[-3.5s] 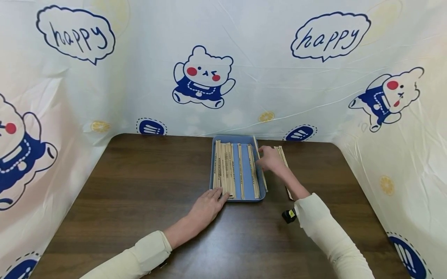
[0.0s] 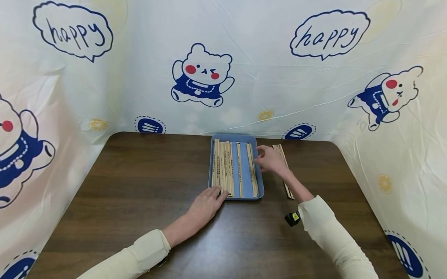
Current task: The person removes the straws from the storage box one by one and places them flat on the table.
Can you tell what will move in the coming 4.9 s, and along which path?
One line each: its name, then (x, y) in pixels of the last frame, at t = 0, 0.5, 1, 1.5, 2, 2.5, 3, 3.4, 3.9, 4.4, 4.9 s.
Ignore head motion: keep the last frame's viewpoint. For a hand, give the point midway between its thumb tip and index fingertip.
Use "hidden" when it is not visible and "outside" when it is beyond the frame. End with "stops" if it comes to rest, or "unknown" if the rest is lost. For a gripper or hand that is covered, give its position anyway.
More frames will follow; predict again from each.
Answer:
paper-wrapped straw: (240, 170) (240, 170) (239, 169) (240, 169) (244, 166) (259, 163) (274, 165) (286, 168) (291, 169) stops
right hand: (248, 155) (236, 160) (233, 163) (233, 164) (237, 160) (251, 156) (268, 160) (279, 163) (285, 164) stops

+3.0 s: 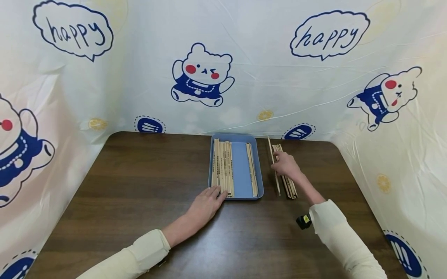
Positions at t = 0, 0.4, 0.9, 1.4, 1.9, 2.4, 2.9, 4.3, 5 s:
paper-wrapped straw: (274, 165) (285, 168) (290, 169) stops
right hand: (268, 160) (278, 162) (285, 164) (285, 165) (284, 166) (279, 163) (260, 159) (235, 161) (235, 157)

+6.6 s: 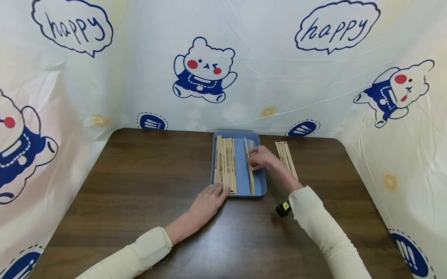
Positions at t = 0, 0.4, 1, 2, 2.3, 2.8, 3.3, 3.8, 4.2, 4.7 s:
paper-wrapped straw: (249, 165) (262, 163) (289, 166) (296, 169) stops
right hand: (242, 158) (255, 155) (281, 159) (289, 162) (289, 162) (288, 158) (262, 157) (251, 155) (247, 155) (242, 155)

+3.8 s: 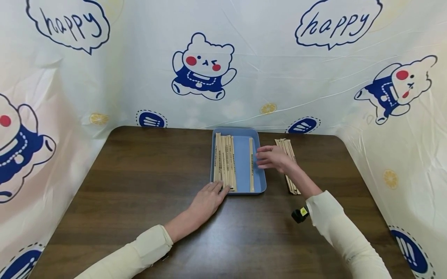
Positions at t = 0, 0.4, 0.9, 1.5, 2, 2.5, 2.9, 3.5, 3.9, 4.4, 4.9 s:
paper-wrapped straw: (251, 164) (251, 164) (247, 164) (245, 164) (246, 164) (246, 164) (249, 156) (279, 159) (291, 162) (300, 164) (299, 166)
right hand: (251, 153) (247, 153) (242, 153) (242, 159) (241, 160) (240, 160) (244, 150) (272, 151) (285, 155) (293, 158) (293, 159)

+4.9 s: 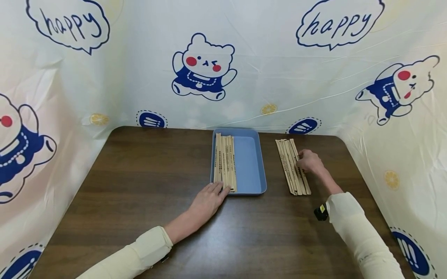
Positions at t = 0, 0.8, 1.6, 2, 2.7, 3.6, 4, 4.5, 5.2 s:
paper-wrapped straw: hidden hidden (234, 164) (234, 164) (234, 164) (243, 162) (258, 158) (280, 162) (296, 167)
right hand: (294, 160) (281, 152) (241, 153) (234, 155) (229, 155) (238, 152) (252, 144) (272, 149) (288, 155)

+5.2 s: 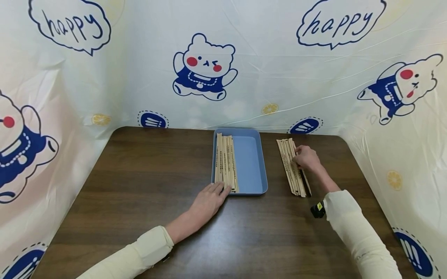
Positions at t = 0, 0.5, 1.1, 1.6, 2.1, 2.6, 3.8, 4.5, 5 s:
paper-wrapped straw: hidden hidden hidden hidden (235, 164) (234, 163) (237, 162) (257, 155) (281, 155)
right hand: (290, 155) (290, 157) (286, 153) (260, 152) (241, 156) (229, 158) (231, 155) (250, 148) (275, 148)

